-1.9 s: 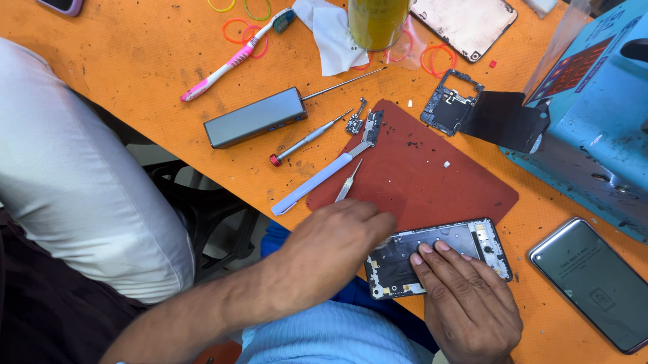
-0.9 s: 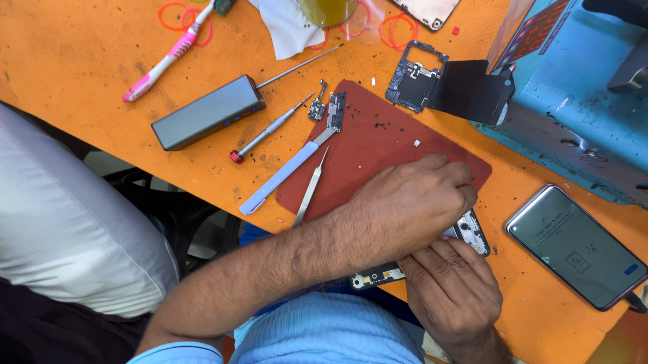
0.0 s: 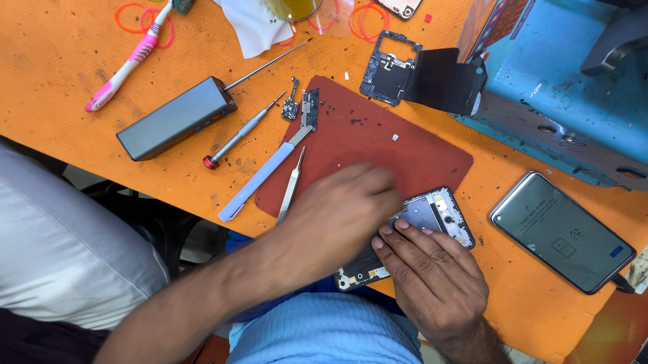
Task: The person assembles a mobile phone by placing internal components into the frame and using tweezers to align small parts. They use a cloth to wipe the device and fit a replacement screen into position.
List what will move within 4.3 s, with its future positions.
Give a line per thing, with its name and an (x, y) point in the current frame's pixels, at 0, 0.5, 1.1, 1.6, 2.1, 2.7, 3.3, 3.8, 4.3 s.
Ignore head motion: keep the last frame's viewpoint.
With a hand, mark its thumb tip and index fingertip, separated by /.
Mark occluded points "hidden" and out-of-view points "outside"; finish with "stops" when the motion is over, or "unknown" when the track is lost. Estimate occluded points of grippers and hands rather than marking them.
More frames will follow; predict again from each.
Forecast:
black phone frame: (403, 239) (403, 239) (402, 246) (408, 242) (409, 243) (403, 262) (380, 274) (374, 266) (392, 251)
small stained white cloth: hidden hidden (348, 201) (348, 201) (348, 201) (360, 196) (422, 203) (380, 205) (339, 206)
left hand: (374, 227)/(386, 213) (348, 235)/(356, 225) (406, 309)/(434, 281) (466, 361)/(498, 345) (451, 352)/(482, 335) (338, 237)/(361, 206) (399, 217)/(408, 206) (379, 219)/(378, 204) (147, 195)/(76, 175)
right hand: (394, 252)/(380, 239) (393, 256)/(379, 240) (403, 248)/(381, 240) (409, 245)/(386, 242) (412, 250)/(387, 243) (397, 262)/(388, 260) (378, 298)/(364, 275) (374, 293)/(359, 271) (391, 270)/(377, 258)

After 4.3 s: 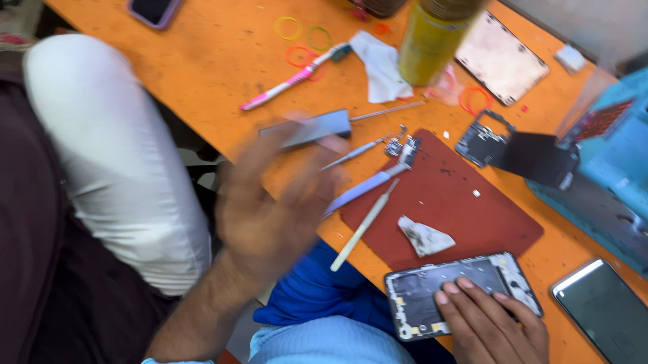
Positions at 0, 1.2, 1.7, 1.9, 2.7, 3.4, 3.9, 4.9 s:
black phone frame: (463, 295) (472, 281) (480, 282) stops
replacement screen with colorful film: hidden hidden (421, 213) (452, 240) (440, 301) (347, 184) (338, 177) (412, 261)
white COMBO packet: hidden outside (322, 179) (358, 201) (429, 343) (518, 271) (499, 191) (475, 186)
left hand: (330, 176)/(330, 147) outside (375, 248)/(382, 252) (414, 282)/(423, 274) (404, 301)/(406, 224) (324, 194)/(325, 182) (317, 189)/(315, 177) (360, 305)/(427, 217)
right hand: (457, 313)/(444, 298) (466, 304)/(458, 279) (413, 341)/(453, 268) (430, 327)/(463, 257) (471, 316)/(482, 271) (561, 291)/(564, 249) (534, 279)/(594, 232) (456, 303)/(442, 268)

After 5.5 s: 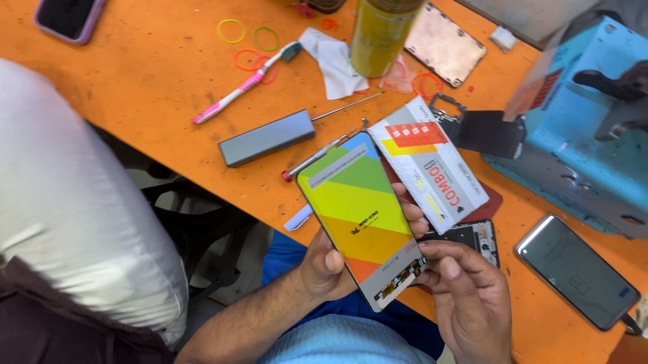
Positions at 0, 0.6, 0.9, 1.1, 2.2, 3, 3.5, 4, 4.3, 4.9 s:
replacement screen with colorful film: (361, 221) (376, 238) (354, 259) (321, 232) (355, 237) (392, 217) (386, 226) (363, 231) (367, 228) (358, 244)
left hand: (334, 256)/(399, 190) (367, 293)/(404, 204) (358, 318)/(386, 225) (325, 297)/(356, 205) (302, 240)/(382, 222) (383, 246)/(369, 189) (376, 270)/(356, 188) (317, 233)/(391, 224) (319, 228)/(395, 223) (350, 291)/(382, 202)
right hand: (452, 264)/(431, 249) (447, 266)/(444, 252) (425, 272)/(434, 263) (484, 269)/(486, 257) (540, 283)/(536, 282) (528, 270)/(534, 265) (490, 273)/(508, 254) (430, 292)/(428, 274) (408, 302)/(400, 287) (428, 270)/(433, 259)

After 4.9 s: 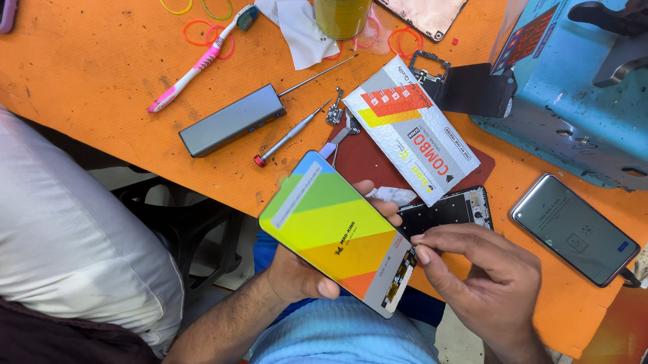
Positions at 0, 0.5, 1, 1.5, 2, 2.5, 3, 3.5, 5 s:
replacement screen with colorful film: (340, 233) (349, 229) (344, 233) (326, 227) (319, 222) (307, 256) (323, 247) (252, 224) (301, 228)
left hand: (329, 289)/(364, 183) (337, 278)/(360, 181) (340, 284)/(345, 185) (346, 281)/(331, 188) (313, 282)/(333, 187) (270, 300)/(337, 205) (291, 295)/(338, 211) (263, 275)/(246, 167) (301, 298)/(317, 171)
right hand: (419, 252)/(424, 240) (424, 236)/(435, 229) (421, 249)/(428, 217) (308, 322)/(307, 228) (273, 311)/(256, 214) (318, 236)/(290, 173) (356, 222)/(321, 188) unknown

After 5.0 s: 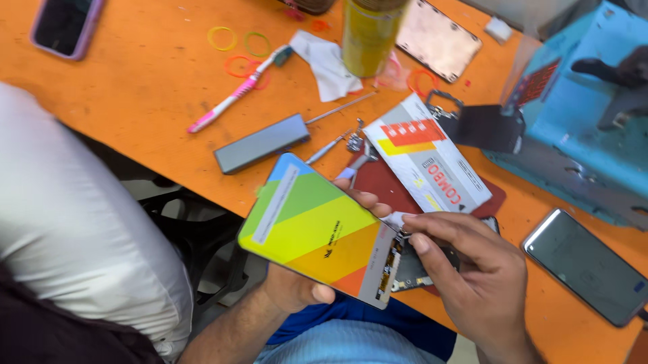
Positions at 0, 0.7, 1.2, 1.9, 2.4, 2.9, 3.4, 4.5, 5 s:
black phone frame: (430, 261) (430, 261) (430, 261) (444, 250) (448, 266) (427, 286) (461, 280) (503, 212) (498, 220)
replacement screen with colorful film: (324, 233) (348, 229) (319, 228) (300, 237) (290, 233) (285, 230) (278, 234) (403, 229) (421, 222)
left hand: (328, 293)/(342, 181) (357, 282)/(362, 183) (335, 283)/(335, 189) (325, 294)/(324, 195) (309, 294)/(312, 193) (303, 289)/(306, 191) (303, 294)/(304, 190) (398, 294)/(406, 200) (408, 277)/(419, 193)
right hand: (420, 240)/(414, 219) (414, 240)/(425, 230) (490, 253)/(515, 217) (492, 280)/(486, 216) (490, 298)/(476, 238) (451, 309)/(466, 286) (466, 311)/(457, 286) (545, 242)/(483, 190) (531, 255)/(474, 195)

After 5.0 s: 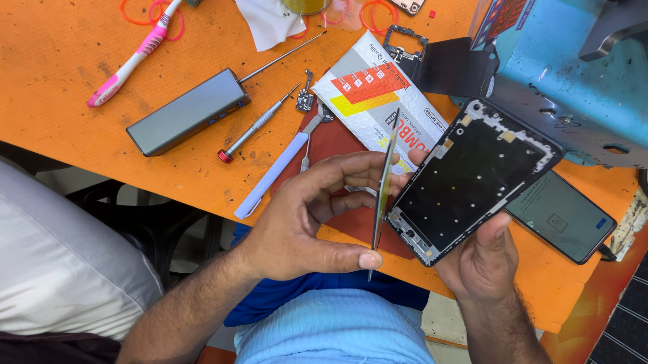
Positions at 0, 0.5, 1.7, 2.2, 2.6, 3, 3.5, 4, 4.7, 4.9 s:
black phone frame: (473, 182) (461, 189) (495, 214) (491, 219) (486, 228) (490, 237) (489, 235) (488, 233) (497, 245) (501, 248)
replacement screen with colorful film: (385, 192) (404, 196) (455, 186) (465, 190) (464, 196) (469, 201) (485, 209) (495, 236) (503, 247) (506, 251)
left hand: (371, 263)/(382, 155) (381, 261)/(393, 160) (447, 250)/(431, 157) (454, 255)/(437, 159) (449, 260)/(438, 161) (450, 265)/(444, 161) (462, 264)/(455, 173) (428, 298)/(407, 248) (441, 309)/(421, 289) (445, 315)/(425, 291)
right hand: (510, 219)/(446, 148) (487, 227)/(438, 169) (482, 250)/(450, 172) (487, 246)/(461, 157) (482, 252)/(457, 156) (482, 258)/(458, 159) (491, 225)/(474, 172) (532, 223)/(487, 207) (542, 236)/(495, 234) (545, 239)/(498, 240)

